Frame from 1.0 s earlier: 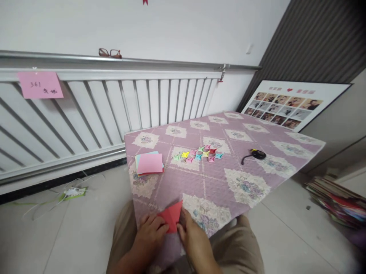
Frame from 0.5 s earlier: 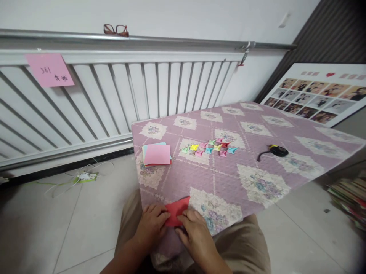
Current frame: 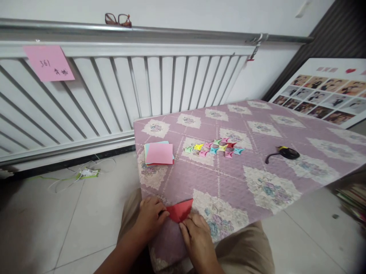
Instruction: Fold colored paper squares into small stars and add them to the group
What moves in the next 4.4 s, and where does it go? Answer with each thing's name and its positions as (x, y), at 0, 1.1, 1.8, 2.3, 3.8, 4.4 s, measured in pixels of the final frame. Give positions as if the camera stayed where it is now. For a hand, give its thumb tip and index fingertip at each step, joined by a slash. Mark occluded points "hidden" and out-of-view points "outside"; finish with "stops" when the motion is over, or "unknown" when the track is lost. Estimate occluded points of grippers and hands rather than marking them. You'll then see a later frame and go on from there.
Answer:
left hand: (167, 211)/(166, 214) (170, 207)/(163, 208) (170, 210)/(163, 206) (167, 215)/(171, 215) (153, 215)/(162, 210) (187, 253)/(189, 231)
right hand: (183, 223)/(182, 227) (184, 217)/(185, 226) (184, 217)/(184, 223) (184, 218)/(184, 223) (185, 238)/(182, 228) (189, 238)/(184, 225)

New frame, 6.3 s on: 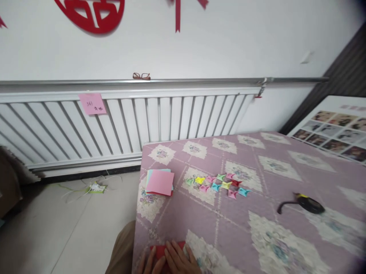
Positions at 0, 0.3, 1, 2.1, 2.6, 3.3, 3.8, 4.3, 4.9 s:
red paper square: (164, 253) (165, 259) (167, 253) (177, 235) (179, 234) (182, 241) (181, 249) (184, 252) (195, 255)
right hand: (172, 264)/(164, 252) outside/(170, 245) outside/(166, 259) (183, 248)/(184, 257) (183, 250)/(181, 258) (209, 264)/(208, 251) (204, 268)/(203, 253) outside outside

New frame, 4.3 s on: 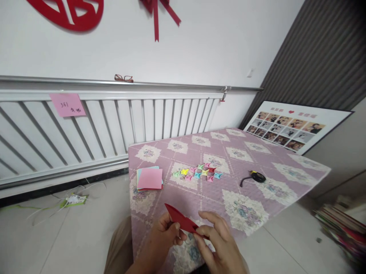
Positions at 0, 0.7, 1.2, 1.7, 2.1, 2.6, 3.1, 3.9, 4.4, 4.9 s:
red paper square: (181, 220) (189, 219) (195, 216) (192, 214) (197, 223) (204, 243) (203, 246) (201, 245) (200, 245) (199, 242)
left hand: (182, 222)/(183, 222) (192, 225)/(191, 225) (196, 221)/(195, 222) unknown
right hand: (198, 232)/(195, 232) (204, 229)/(201, 234) (208, 228)/(205, 220) (206, 230)/(200, 218) (212, 224)/(209, 223) (207, 236)/(204, 234) (206, 239)/(202, 236) (205, 241)/(201, 236) (206, 239)/(201, 236) (202, 234)/(207, 235)

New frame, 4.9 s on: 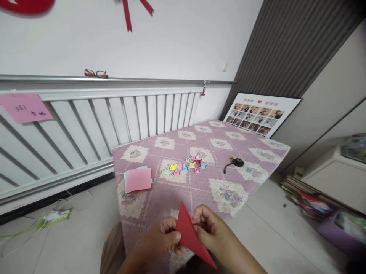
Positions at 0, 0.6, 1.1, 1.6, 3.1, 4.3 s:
red paper square: (189, 234) (187, 233) (183, 235) (183, 238) (184, 243) (190, 241)
left hand: (181, 235)/(182, 235) (181, 228)/(180, 232) (180, 225)/(179, 224) (183, 234)/(181, 223) (180, 231)/(191, 231) (181, 246)/(181, 244)
right hand: (191, 227)/(196, 226) (188, 233)/(187, 236) (190, 237)/(182, 242) (185, 241)/(186, 247) (188, 239)/(184, 241) (197, 238)/(200, 245)

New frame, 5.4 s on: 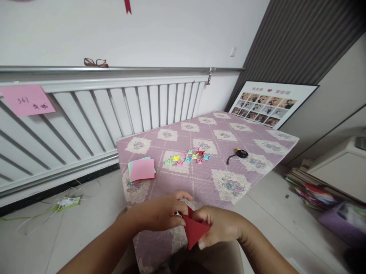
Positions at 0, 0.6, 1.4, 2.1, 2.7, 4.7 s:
red paper square: (194, 228) (192, 218) (192, 201) (190, 202) (185, 205) (185, 212)
left hand: (182, 223)/(189, 225) (179, 220)/(183, 220) (183, 217)/(182, 221) (187, 217)/(183, 223) (183, 216)/(186, 221) (179, 208)/(178, 208)
right hand: (201, 253)/(198, 239) (195, 238)/(198, 234) (186, 214)/(192, 217) (186, 212)/(191, 221) (187, 212)/(190, 219) (186, 200)/(189, 209)

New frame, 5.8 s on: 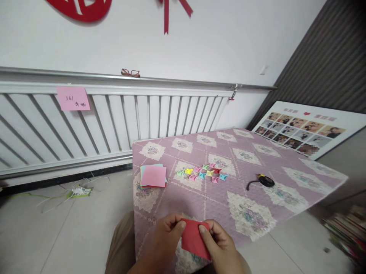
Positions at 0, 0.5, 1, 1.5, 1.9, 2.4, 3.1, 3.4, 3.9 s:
red paper square: (195, 238) (190, 250) (192, 247) (193, 252) (192, 243) (191, 244) (193, 237) (192, 238) (187, 239)
left hand: (184, 223)/(187, 230) (182, 228)/(188, 216) (186, 232)/(189, 235) (187, 235)/(190, 236) (187, 231)/(187, 235) (185, 228)/(184, 234) (183, 223)/(186, 234) (182, 223)/(184, 233) (179, 218)/(178, 230)
right hand: (200, 224)/(200, 234) (192, 230)/(193, 237) (194, 229)/(196, 239) (194, 226)/(196, 237) (200, 225)/(199, 233) (203, 227)/(201, 235) (207, 228)/(204, 230) (205, 226)/(202, 229) (198, 225)/(196, 231)

